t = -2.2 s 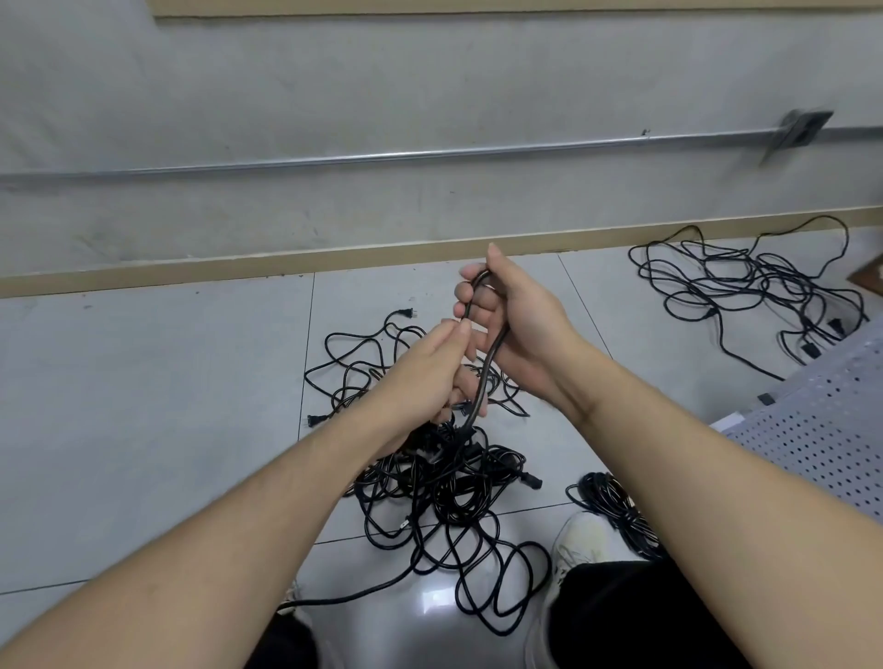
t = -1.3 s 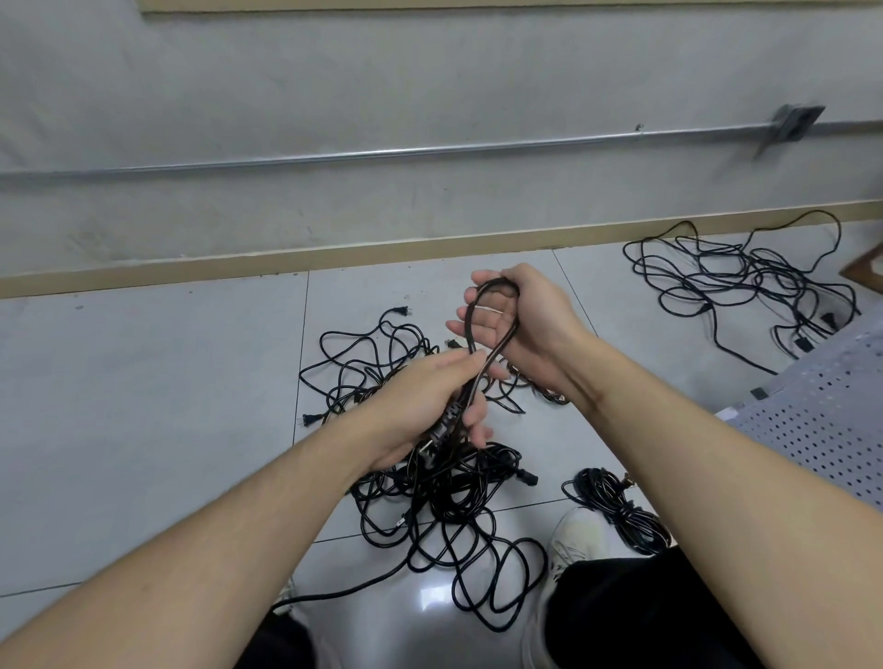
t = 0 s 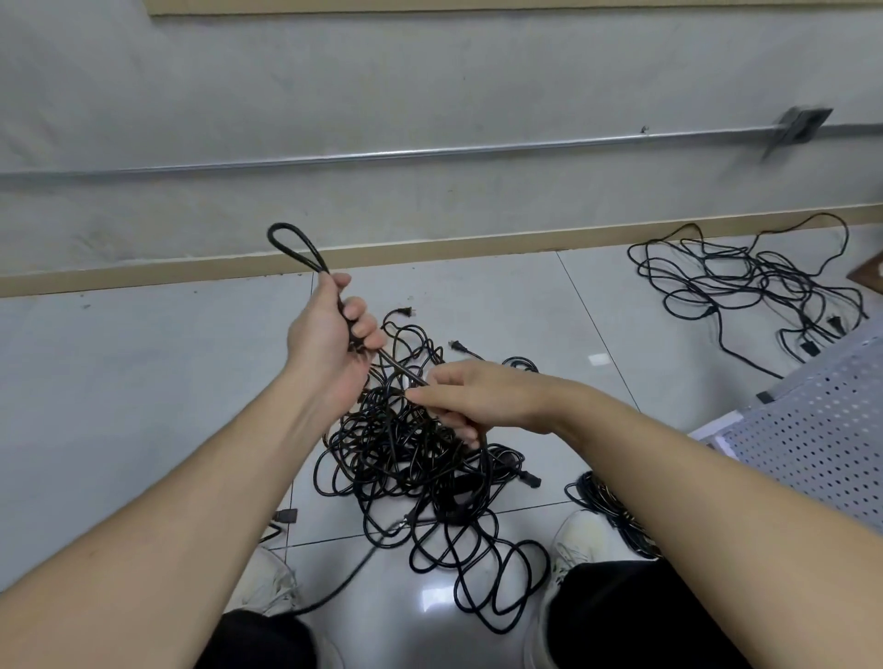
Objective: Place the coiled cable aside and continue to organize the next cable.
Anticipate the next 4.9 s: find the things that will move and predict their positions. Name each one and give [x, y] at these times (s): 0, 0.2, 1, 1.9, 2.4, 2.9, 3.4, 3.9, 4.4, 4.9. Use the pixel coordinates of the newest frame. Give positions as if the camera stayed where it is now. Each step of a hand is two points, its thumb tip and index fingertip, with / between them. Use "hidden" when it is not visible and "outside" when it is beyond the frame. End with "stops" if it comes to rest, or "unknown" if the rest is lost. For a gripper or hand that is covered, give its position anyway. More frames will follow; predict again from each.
black power cable: [331, 297] [292, 274] [432, 316] [462, 337] [484, 350] [420, 300] [312, 292] [307, 285] [438, 312] [434, 321]
left hand: [329, 276]/[349, 284] [306, 292]/[328, 281] [456, 315]/[415, 358] [466, 333]/[436, 372] [490, 353]/[483, 389] [427, 297]/[438, 327] [317, 284]/[341, 302] [324, 284]/[342, 310] [449, 287]/[464, 345] [440, 334]/[419, 378]
right hand: [403, 396]/[437, 413] [420, 389]/[459, 403] [474, 288]/[488, 293] [492, 256]/[486, 277] [529, 248]/[522, 279] [473, 326]/[432, 330] [393, 391]/[429, 411] [432, 360]/[436, 386] [445, 339]/[482, 335] [466, 322]/[495, 345]

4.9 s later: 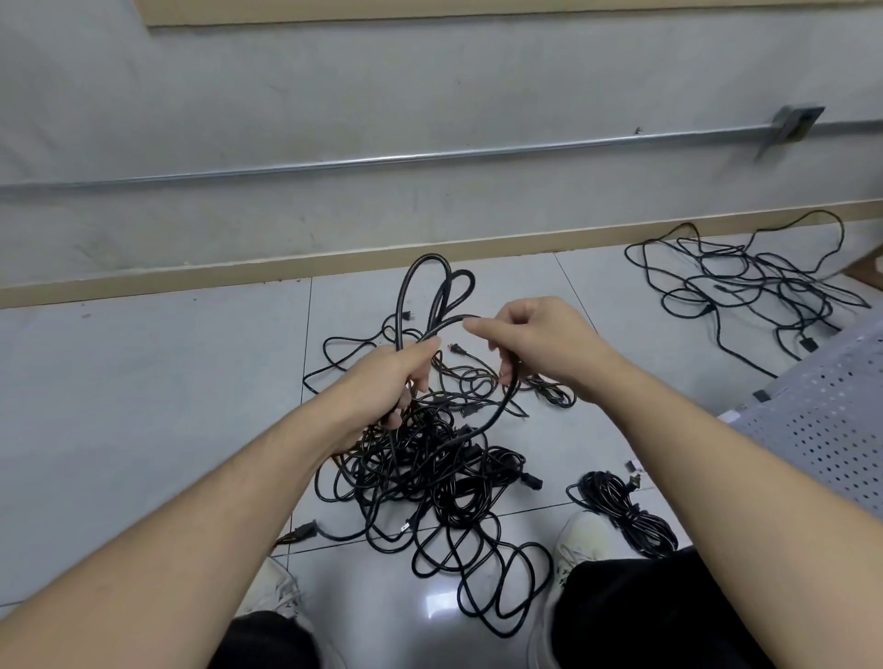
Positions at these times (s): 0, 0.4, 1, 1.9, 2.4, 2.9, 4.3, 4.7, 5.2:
black power cable: [430, 324] [451, 341] [453, 352] [450, 353] [462, 347] [368, 304] [448, 337] [419, 324] [446, 347]
left hand: [438, 337]/[417, 381] [461, 359]/[446, 422] [458, 360]/[421, 392] [471, 362]/[454, 395] [499, 353]/[473, 389] [386, 288]/[417, 305] [469, 348]/[425, 405] [426, 313]/[399, 385] [471, 359]/[454, 413]
right hand: [462, 325]/[492, 347] [463, 292]/[471, 295] [476, 293]/[482, 275] [468, 277]/[472, 272] [499, 252]/[495, 282] [416, 409]/[418, 432] [458, 362]/[495, 393] [497, 295]/[515, 317] [471, 274]/[490, 275]

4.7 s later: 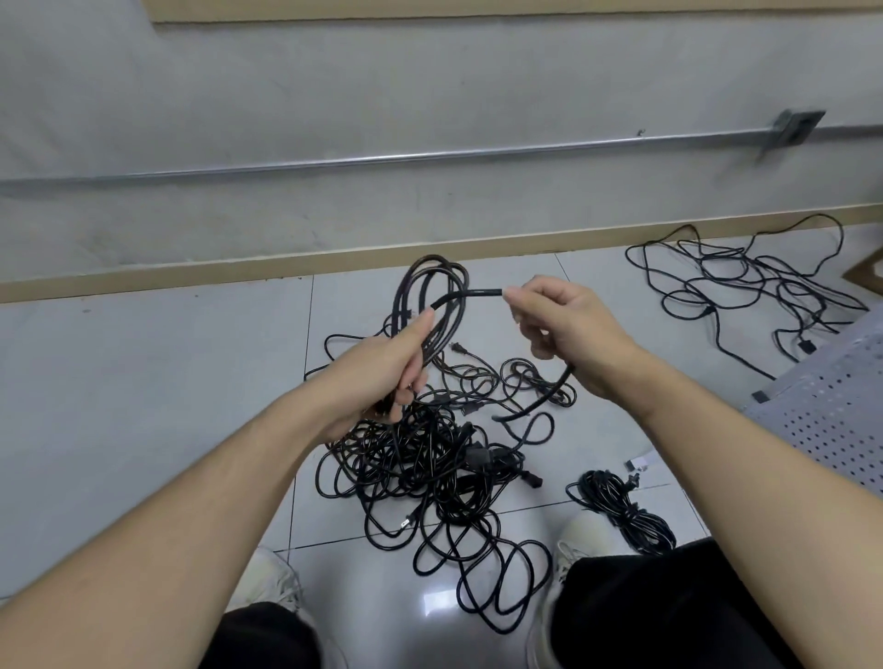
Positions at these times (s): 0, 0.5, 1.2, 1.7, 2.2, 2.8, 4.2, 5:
black power cable: [425, 320] [451, 343] [428, 337] [459, 327] [471, 344] [422, 307] [409, 361] [413, 369]
left hand: [432, 309]/[404, 380] [476, 355]/[459, 408] [441, 347]/[398, 397] [480, 345]/[459, 416] [497, 350]/[453, 414] [451, 292]/[439, 358] [443, 373]/[413, 409] [419, 411]/[396, 420]
right hand: [502, 292]/[520, 314] [477, 271]/[495, 272] [468, 330]/[510, 326] [494, 261]/[519, 289] [493, 259]/[512, 273] [473, 307]/[432, 354] [456, 405]/[482, 390] [464, 367]/[477, 364]

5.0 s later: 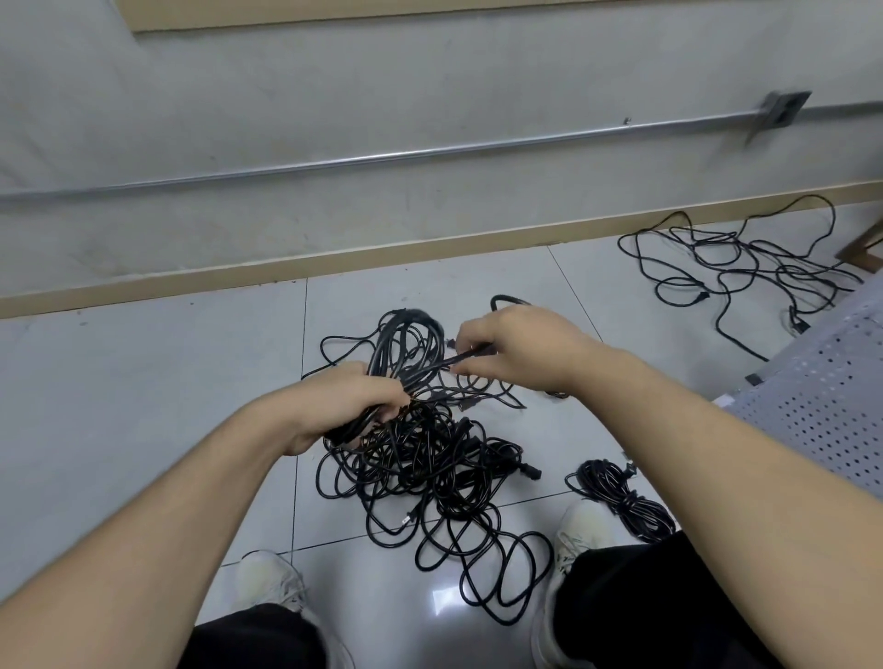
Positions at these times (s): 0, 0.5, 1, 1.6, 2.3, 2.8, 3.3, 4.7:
black power cable: [400, 366] [469, 433] [438, 363] [396, 319] [408, 370] [473, 425] [432, 335] [487, 370]
left hand: [407, 407]/[384, 416] [455, 491]/[424, 480] [452, 417]/[432, 396] [395, 322]/[386, 356] [406, 364]/[372, 398] [466, 401]/[408, 429] [386, 324]/[411, 290] [462, 359]/[450, 399]
right hand: [452, 362]/[465, 358] [452, 376]/[447, 373] [457, 385]/[451, 399] [429, 418]/[440, 395] [449, 357]/[430, 345] [448, 334]/[443, 337] [449, 366]/[454, 391] [475, 370]/[466, 352]

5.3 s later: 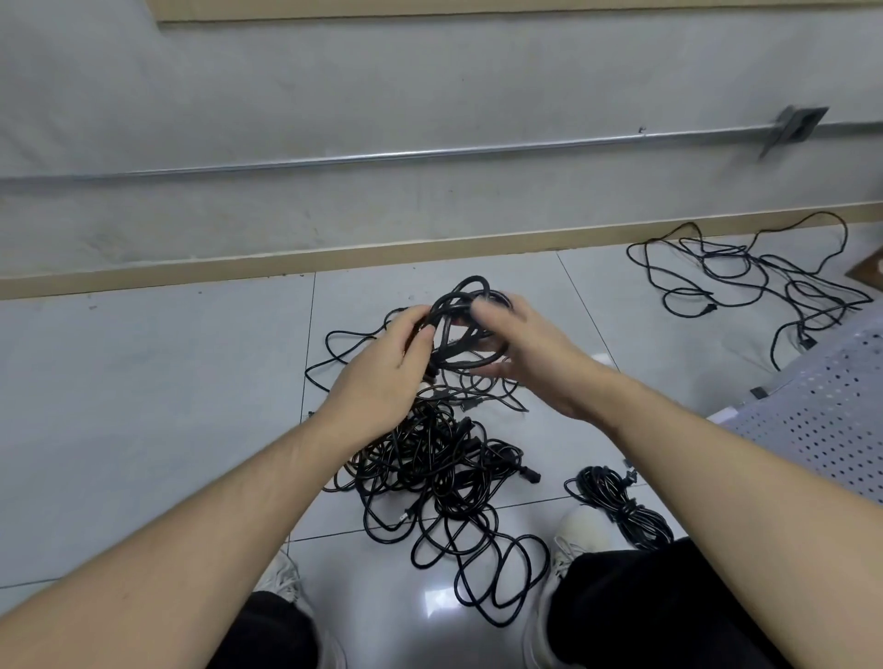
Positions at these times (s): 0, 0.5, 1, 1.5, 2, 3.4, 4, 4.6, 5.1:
black power cable: [453, 334] [450, 337] [443, 344] [437, 337] [426, 333] [411, 390] [410, 371] [517, 343] [602, 403]
left hand: [428, 326]/[440, 310] [429, 333]/[434, 330] [429, 328]/[427, 359] [423, 323]/[439, 354] [411, 317]/[422, 353] [428, 305]/[449, 373] [414, 295]/[462, 336] [510, 346]/[523, 335] [631, 432]/[637, 414]
right hand: [463, 299]/[461, 306] [464, 323]/[458, 327] [454, 333]/[445, 336] [457, 304]/[467, 306] [422, 351]/[433, 334] [425, 372]/[443, 391] [433, 396]/[401, 391] [509, 345]/[522, 331] [652, 373]/[640, 389]

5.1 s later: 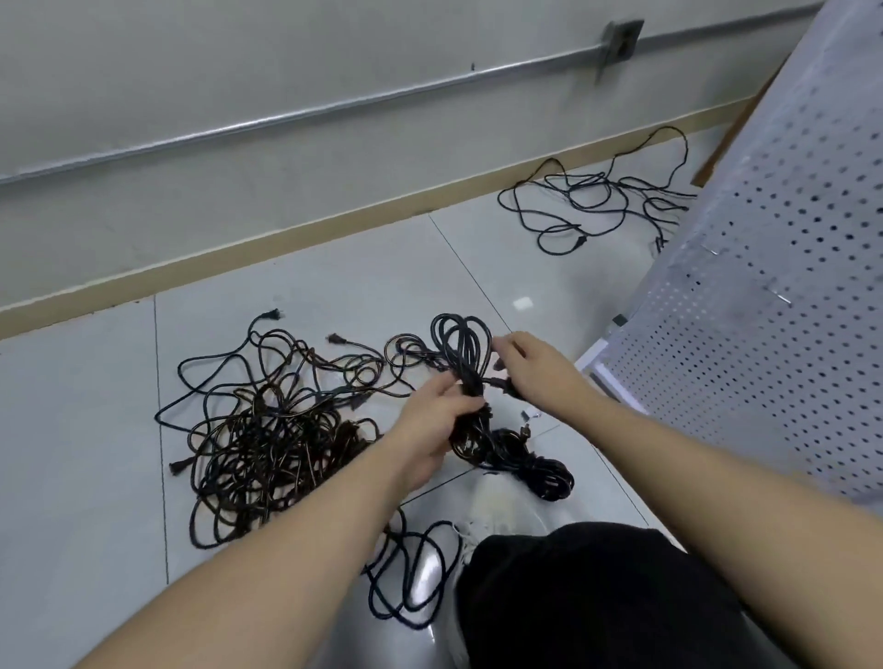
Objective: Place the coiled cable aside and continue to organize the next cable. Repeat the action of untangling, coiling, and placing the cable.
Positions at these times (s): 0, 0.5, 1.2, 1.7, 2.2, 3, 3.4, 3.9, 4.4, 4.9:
black power cable: [466, 375] [531, 421] [553, 443] [549, 433] [549, 433] [549, 433] hidden hidden hidden hidden
black power cable: [378, 465] [378, 465] [378, 465] [390, 464] [384, 475] [376, 477] [344, 469] [289, 444] [270, 403] [259, 426]
left hand: [482, 408]/[487, 385] [555, 434]/[553, 424] [470, 436]/[481, 437] [363, 470]/[372, 466] [354, 458]/[352, 441] [353, 467]/[363, 449] [312, 447]/[313, 440] [215, 419]/[224, 406] [157, 442]/[167, 450] [160, 424]/[177, 360]
right hand: [494, 337]/[490, 355] [547, 451]/[552, 429] [524, 464]/[513, 444] [418, 461]/[408, 451] [386, 452]/[394, 448] [386, 459]/[387, 456] [339, 440]/[330, 408] [231, 446]/[230, 436] [279, 317]/[290, 322] [204, 355]/[215, 368]

